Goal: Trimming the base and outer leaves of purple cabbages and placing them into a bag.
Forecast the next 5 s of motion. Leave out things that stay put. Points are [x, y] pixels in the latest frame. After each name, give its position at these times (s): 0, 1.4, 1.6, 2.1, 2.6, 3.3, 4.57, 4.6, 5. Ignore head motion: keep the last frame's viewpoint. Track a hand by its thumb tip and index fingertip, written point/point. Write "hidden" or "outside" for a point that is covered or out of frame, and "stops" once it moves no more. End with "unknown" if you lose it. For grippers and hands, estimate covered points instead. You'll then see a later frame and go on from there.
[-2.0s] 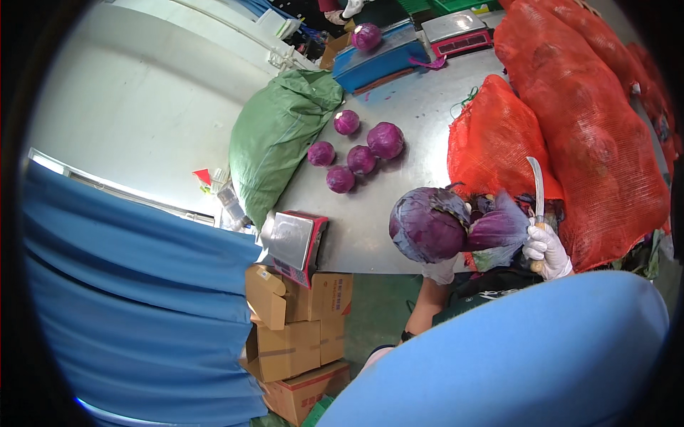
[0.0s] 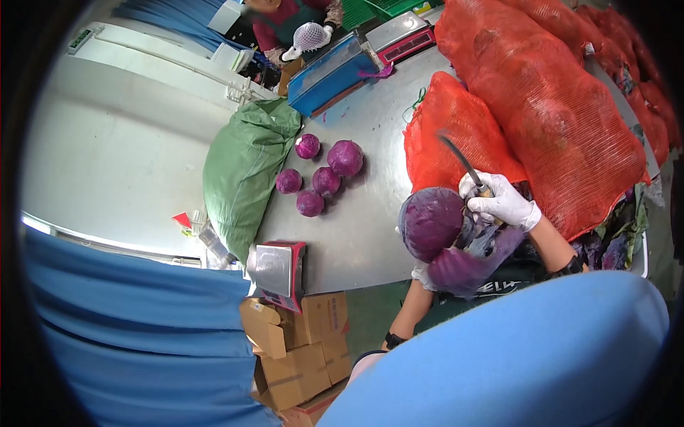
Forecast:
curved knife with wooden handle: [470, 171] [469, 191] [459, 210] [457, 217] [490, 205] [490, 165] [478, 134] [475, 134] [474, 144]
purple cabbage: [432, 222] [450, 193] [451, 196] [453, 203] [454, 212] [433, 221] [338, 203] stops
small red mesh sack: [451, 139] [451, 139] [451, 139] [451, 139] [451, 139] [451, 139] [447, 108] [447, 108] [458, 114]
left hand: [386, 202]/[400, 177] [427, 196]/[450, 189] [427, 202]/[442, 197] [433, 203]/[446, 202] [435, 207]/[447, 201] [398, 225]/[421, 207] [459, 141]/[461, 142] [456, 135]/[457, 135] [442, 118]/[435, 117]
right hand: [467, 202]/[465, 195] [476, 210]/[479, 174] [482, 211]/[478, 189] [478, 223]/[480, 201] [483, 210]/[483, 205] [483, 196]/[484, 187] [482, 149]/[481, 130] [481, 149]/[480, 130] [477, 166]/[479, 146]

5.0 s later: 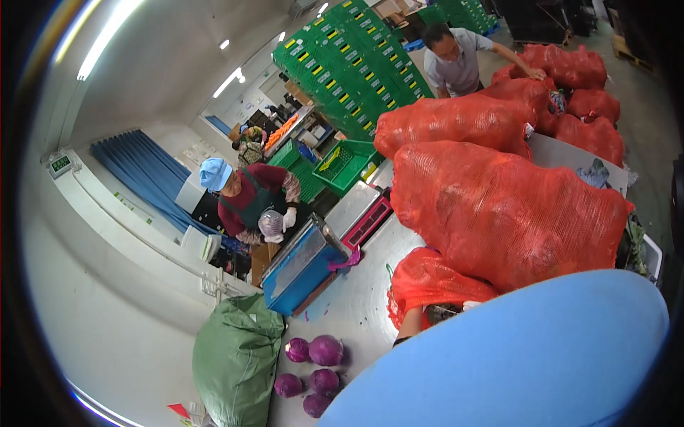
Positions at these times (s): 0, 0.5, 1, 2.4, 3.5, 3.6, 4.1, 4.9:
curved knife with wooden handle: [462, 313] [466, 326] [469, 339] [495, 340] [506, 399] [512, 401] [547, 382] [522, 316]
small red mesh sack: [433, 283] [433, 301] [461, 325] [456, 350] stops
left hand: [418, 287]/[410, 287] [396, 285]/[393, 283] [400, 341]/[418, 327] [489, 382]/[482, 359] [507, 416]/[497, 390] [515, 416]/[497, 389] [524, 419]/[500, 390] [515, 422]/[502, 382]
right hand: [471, 327]/[465, 307] [456, 331]/[448, 326] [472, 358]/[477, 355] [496, 363]/[498, 357] [536, 389]/[515, 375] [541, 390]/[524, 373] [557, 373]/[557, 367] [520, 345]/[521, 345]

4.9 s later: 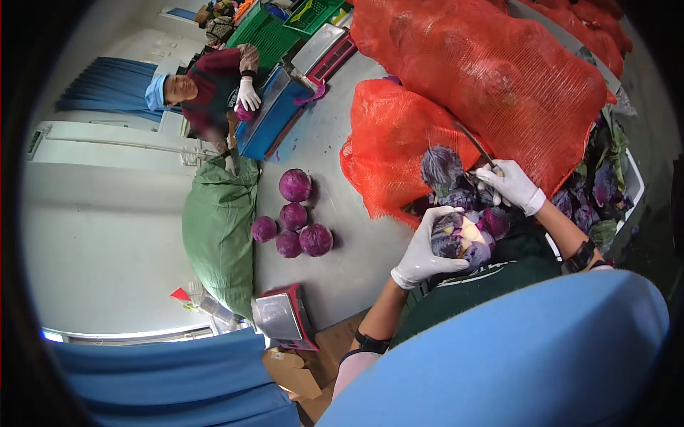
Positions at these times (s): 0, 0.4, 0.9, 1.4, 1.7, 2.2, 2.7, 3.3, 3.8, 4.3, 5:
curved knife with wooden handle: [480, 148] [484, 149] [489, 170] [441, 175] [438, 176] [431, 177] [505, 102] [492, 155] [462, 139] [478, 149] [455, 145]
purple cabbage: [462, 241] [446, 179] [445, 176] [442, 181] [445, 184] [438, 195] [439, 209] [442, 190] [433, 182] [434, 184] [444, 189]
left hand: [467, 266]/[454, 212] [441, 191]/[434, 169] [446, 188]/[435, 162] [454, 192]/[427, 170] [459, 196]/[421, 173] [447, 216]/[421, 164] [416, 234]/[426, 171] [412, 197]/[428, 168] [402, 189]/[421, 163] [403, 193]/[417, 160] [420, 185]/[429, 156]
right hand: [476, 178]/[480, 183] [476, 171]/[466, 176] [473, 171]/[473, 147] [460, 189]/[459, 148] [470, 144]/[462, 129] [446, 203]/[439, 153] [506, 126]/[513, 122] [484, 165]/[482, 157] [469, 176]/[469, 163] [466, 179]/[462, 144] [466, 187]/[459, 140]

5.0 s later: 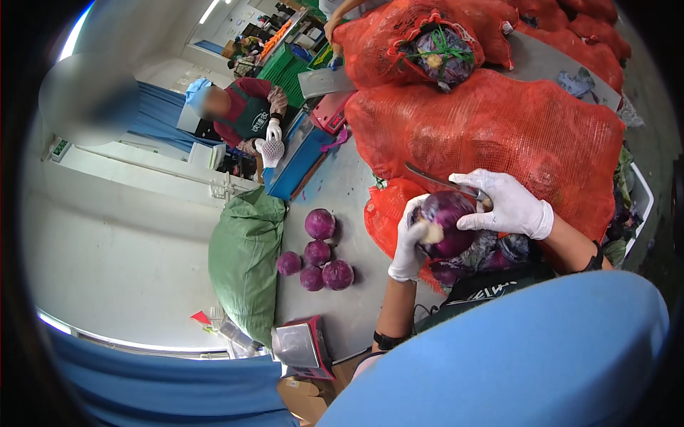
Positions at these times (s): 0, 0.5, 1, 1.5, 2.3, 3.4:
curved knife with wooden handle: [452, 185] [496, 165] [446, 205] [449, 198] [453, 185] [446, 179]
purple cabbage: [445, 224] [453, 183] [446, 204] [456, 225] [433, 212] [426, 212]
bright purple cabbage leaf: hidden hidden hidden [466, 165] [451, 168] hidden
left hand: [422, 222]/[433, 195] [420, 205]/[404, 177] [465, 218]/[435, 184] [467, 250]/[436, 194] [449, 234]/[409, 192] [441, 229]/[400, 198]
right hand: [463, 221]/[456, 180] [478, 194]/[473, 160] [465, 212]/[454, 174] [486, 147]/[476, 140] [467, 210]/[464, 189] [452, 213]/[465, 197]

